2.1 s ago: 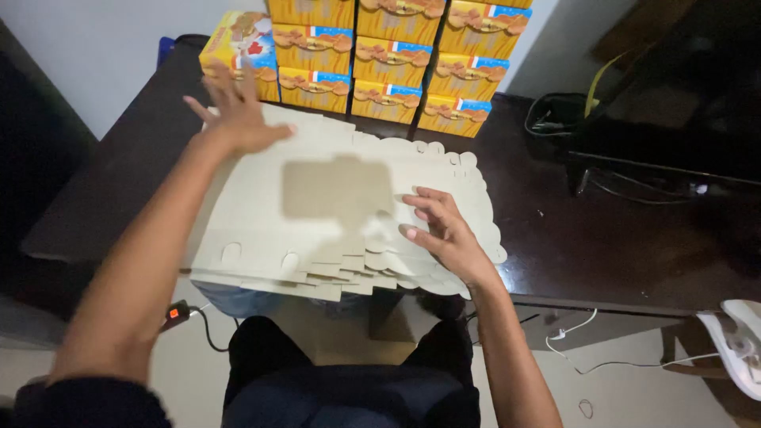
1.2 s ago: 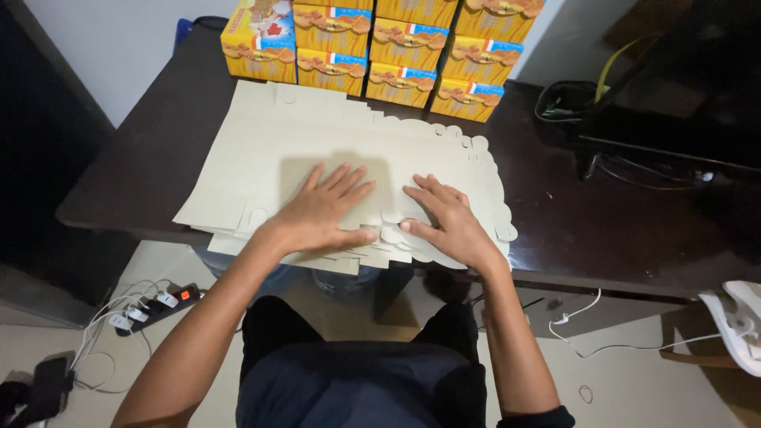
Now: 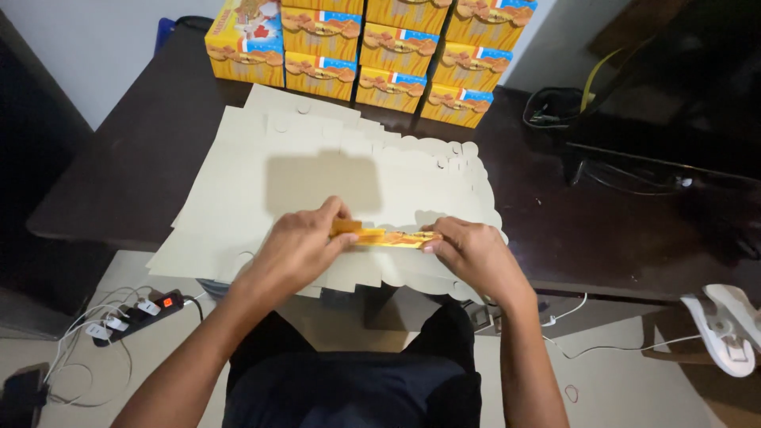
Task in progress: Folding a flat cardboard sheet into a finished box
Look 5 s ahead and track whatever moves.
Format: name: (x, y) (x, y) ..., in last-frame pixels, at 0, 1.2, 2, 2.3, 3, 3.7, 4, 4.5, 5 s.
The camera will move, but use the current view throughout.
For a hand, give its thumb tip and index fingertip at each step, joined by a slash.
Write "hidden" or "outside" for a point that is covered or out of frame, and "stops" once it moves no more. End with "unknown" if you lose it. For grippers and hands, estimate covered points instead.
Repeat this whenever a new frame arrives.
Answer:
cardboard box blank with yellow and blue print: (335, 196) (341, 189) (371, 238) (365, 225) (347, 222) (342, 221) (326, 222) (333, 216) (355, 191)
flat beige cardboard box blank: (345, 226) (345, 226) (371, 256) (378, 255) (383, 264) (372, 261) stops
left hand: (356, 243)/(347, 226) (344, 236)/(341, 228) (220, 342)/(290, 282) (243, 321)/(308, 311) (320, 423)/(365, 304) (373, 341)/(359, 340) (373, 293)/(382, 281) (408, 313)/(404, 312) (443, 238)/(440, 227)
right hand: (425, 246)/(438, 248) (429, 231)/(434, 230) (502, 232)/(503, 238) (492, 185)/(489, 185) (439, 289)/(414, 246) (438, 254)/(417, 248) (444, 243)/(434, 224) (433, 252)/(422, 253) (448, 207)/(440, 210)

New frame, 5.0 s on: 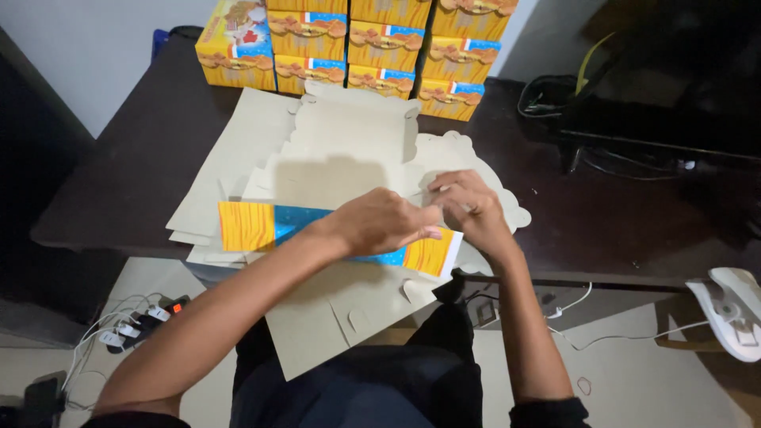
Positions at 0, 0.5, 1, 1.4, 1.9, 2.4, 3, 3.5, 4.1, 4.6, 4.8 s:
cardboard box blank with yellow and blue print: (345, 190) (337, 189) (349, 198) (384, 219) (387, 215) (386, 220) (382, 220) (386, 225) stops
left hand: (433, 233)/(431, 223) (421, 235)/(416, 219) (431, 272)/(417, 283) (367, 285)/(342, 288) (324, 265)/(320, 273) (370, 263)/(379, 279) (368, 292)/(398, 257) (372, 294)/(405, 263) (388, 292)/(413, 260) (412, 319)/(413, 270) (412, 311)/(411, 259)
right hand: (439, 203)/(430, 206) (433, 218)/(416, 216) (461, 209)/(432, 209) (454, 279)/(440, 273) (440, 286)/(429, 281) (389, 301)/(390, 302) (400, 301)/(399, 300) (412, 297)/(405, 301) (409, 298)/(408, 296) (419, 299)/(412, 297) (411, 300)/(411, 294)

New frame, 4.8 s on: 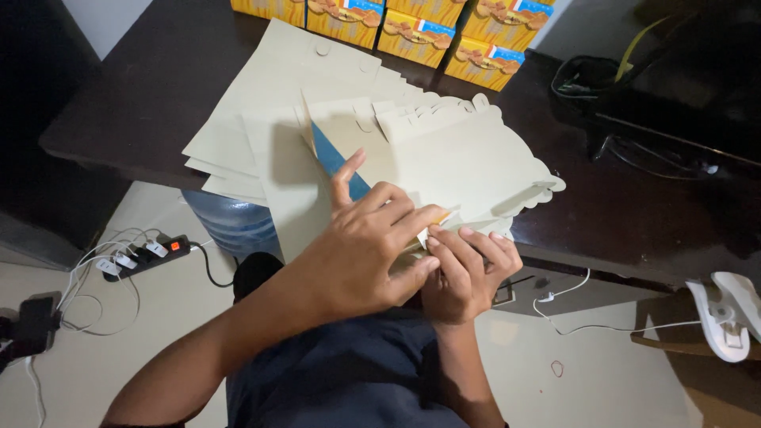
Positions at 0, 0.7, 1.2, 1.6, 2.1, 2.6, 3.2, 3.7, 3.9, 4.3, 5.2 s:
left hand: (437, 262)/(444, 210) (440, 265)/(448, 210) (437, 269)/(445, 220) (429, 262)/(437, 219) (421, 262)/(434, 223) (414, 263)/(429, 225) (391, 229)/(409, 229) (383, 238)/(421, 234) (420, 251)/(422, 236) (419, 258)/(404, 232) (375, 223)/(378, 242)
right hand: (437, 252)/(435, 247) (442, 249)/(440, 253) (439, 257)/(435, 257) (434, 257)/(427, 246) (427, 252)/(420, 245) (423, 251)/(414, 247) (424, 246)/(414, 243) (420, 244)/(419, 244) (417, 248)/(416, 239) (418, 246)/(446, 225) (425, 233)/(418, 247)

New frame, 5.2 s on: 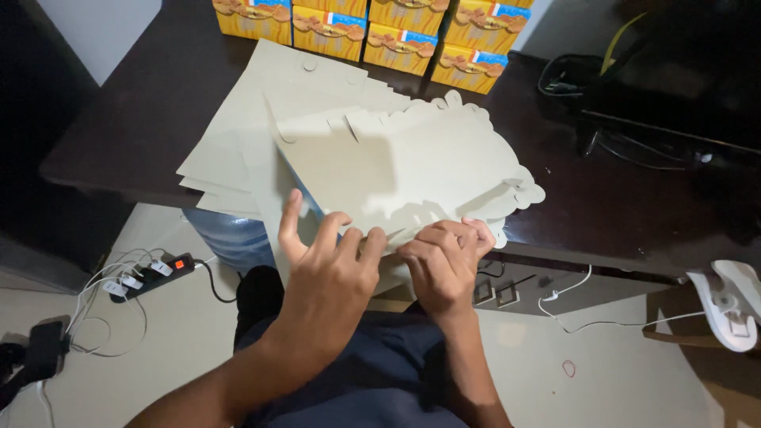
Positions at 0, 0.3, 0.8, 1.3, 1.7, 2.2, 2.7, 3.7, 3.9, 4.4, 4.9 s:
cardboard box blank with yellow and blue print: (398, 178) (393, 179) (391, 179) (389, 181) (392, 184) (410, 192) (407, 195) (420, 187) (423, 179) (396, 179) (393, 178)
left hand: (361, 231)/(365, 250) (358, 236)/(361, 248) (357, 240)/(361, 244) (344, 248)/(358, 249) (338, 247)/(348, 259) (334, 237)/(352, 239) (345, 231)/(346, 228) (388, 253)/(409, 249) (395, 253)/(420, 225) (416, 237)/(421, 224) (403, 233)/(405, 230)
right hand: (412, 238)/(406, 252) (380, 246)/(379, 229) (370, 233)/(359, 240) (356, 249)/(358, 251) (356, 236)/(361, 241) (359, 236)/(350, 238) (432, 306)/(421, 251) (442, 229)/(444, 234) (436, 223)/(435, 235) (428, 237)/(422, 230) (401, 279)/(394, 274)

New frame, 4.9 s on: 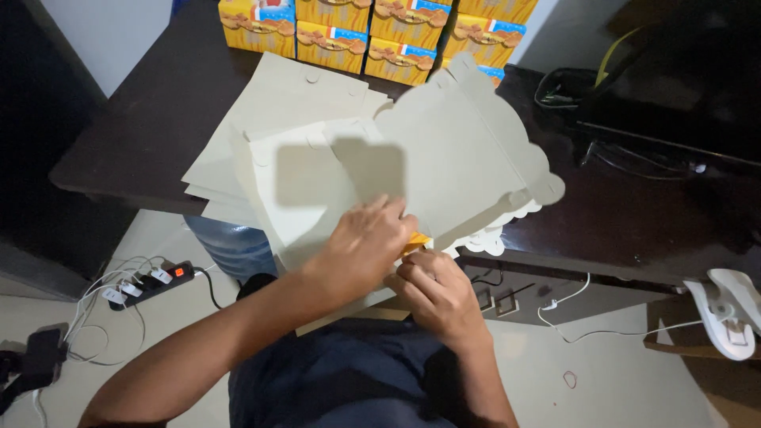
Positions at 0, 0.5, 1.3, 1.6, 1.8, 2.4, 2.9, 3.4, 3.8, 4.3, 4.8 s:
cardboard box blank with yellow and blue print: (392, 184) (347, 200) (351, 202) (350, 200) (350, 201) (351, 200) (373, 208) (391, 200) (385, 194) (416, 193) (417, 191)
left hand: (403, 239)/(404, 236) (373, 246)/(395, 236) (381, 268)/(410, 247) (402, 251)/(405, 250) (397, 249)/(397, 252) (387, 244)/(396, 242) (403, 290)/(401, 291) (372, 300)/(391, 280) (390, 269)/(395, 263) (397, 264)/(402, 245) (407, 256)/(402, 244)
right hand: (400, 284)/(393, 278) (397, 276)/(395, 273) (419, 253)/(410, 261) (411, 256)/(401, 265) (409, 260)/(396, 270) (397, 277)/(397, 282) (401, 290)/(415, 283) (395, 286)/(434, 303) (380, 272)/(425, 251) (399, 267)/(449, 251) (397, 265)/(434, 247)

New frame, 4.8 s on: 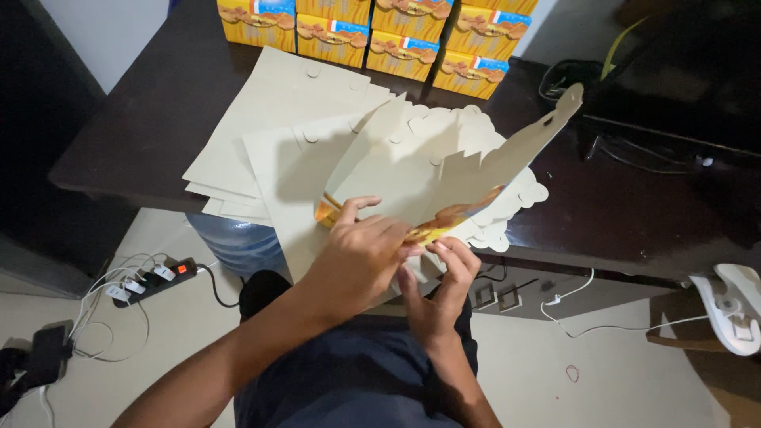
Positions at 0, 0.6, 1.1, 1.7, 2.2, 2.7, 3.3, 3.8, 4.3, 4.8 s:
cardboard box blank with yellow and blue print: (422, 188) (410, 179) (413, 176) (412, 168) (395, 160) (389, 169) (393, 173) (391, 173) (392, 181) (378, 181)
left hand: (412, 254)/(407, 242) (423, 237)/(428, 223) (388, 235)/(436, 189) (311, 189)/(329, 187) (405, 231)/(392, 239) (426, 254)/(429, 249) (299, 277)/(353, 266) (358, 276)/(384, 259) (416, 275)/(409, 287) (432, 272)/(421, 277)
right hand: (402, 263)/(439, 245) (414, 252)/(446, 230) (406, 254)/(457, 225) (418, 251)/(466, 216) (465, 258)/(492, 235) (426, 254)/(446, 222) (496, 211)/(469, 178) (452, 266)/(432, 244) (468, 270)/(457, 278) (454, 288)/(460, 267)

